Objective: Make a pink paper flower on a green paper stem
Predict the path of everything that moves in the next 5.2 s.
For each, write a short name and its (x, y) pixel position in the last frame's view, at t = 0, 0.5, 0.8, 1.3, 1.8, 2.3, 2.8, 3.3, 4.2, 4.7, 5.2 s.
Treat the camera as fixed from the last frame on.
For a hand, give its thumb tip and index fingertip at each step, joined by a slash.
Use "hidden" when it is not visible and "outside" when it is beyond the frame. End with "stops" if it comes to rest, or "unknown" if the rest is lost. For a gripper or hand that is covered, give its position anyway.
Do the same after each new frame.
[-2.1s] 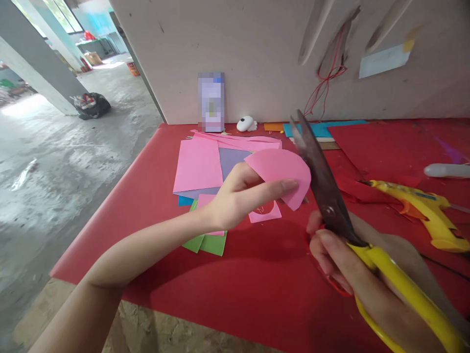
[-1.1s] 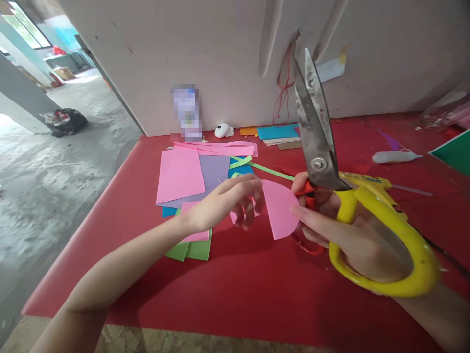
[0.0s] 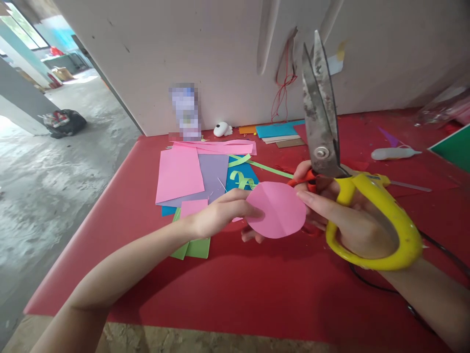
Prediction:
pink paper circle: (276, 210) (275, 215) (260, 188) (263, 185) (284, 199) (280, 199) (281, 214) (266, 192) (251, 178) (243, 176) (240, 175)
scissors with yellow and red handles: (330, 172) (307, 179) (297, 184) (297, 203) (297, 203) (297, 203) (297, 203) (297, 203) (341, 145) (308, 192) (311, 195)
left hand: (268, 218)/(259, 236) (284, 227)/(271, 231) (269, 188)/(261, 202) (269, 182)/(269, 194) (284, 207)/(269, 216) (274, 192)/(263, 218) (293, 228)/(271, 243) (283, 197)/(273, 220) (270, 176)/(261, 188) (262, 174)/(251, 186) (268, 182)/(256, 188)
right hand: (291, 187)/(296, 182) (283, 185)/(282, 183) (290, 190)/(296, 190) (286, 186)/(283, 195) (303, 188)/(307, 199) (299, 181)/(306, 197) (289, 190)/(301, 211) (294, 190)/(295, 188) (316, 177)/(305, 161) (300, 203)/(301, 211) (300, 203)/(294, 199)

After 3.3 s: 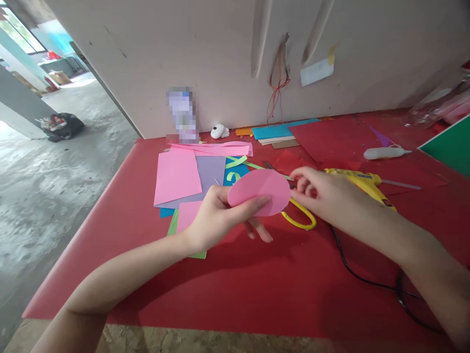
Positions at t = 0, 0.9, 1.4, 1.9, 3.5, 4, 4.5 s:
pink paper circle: (259, 192) (244, 179) (237, 177) (234, 176) (232, 170) (230, 168) (225, 166)
scissors with yellow and red handles: (294, 201) (324, 147) (293, 191) (293, 194) hidden (280, 201) (271, 203)
left hand: (274, 196)/(267, 219) (261, 177)/(254, 188) (254, 175)/(245, 187) (259, 182)/(249, 189) (249, 167)/(249, 177) (244, 163)/(246, 170) (242, 160)/(241, 172)
right hand: (288, 190)/(290, 187) (308, 177)/(297, 161) (293, 202)/(294, 210) (292, 202)/(287, 198) unknown

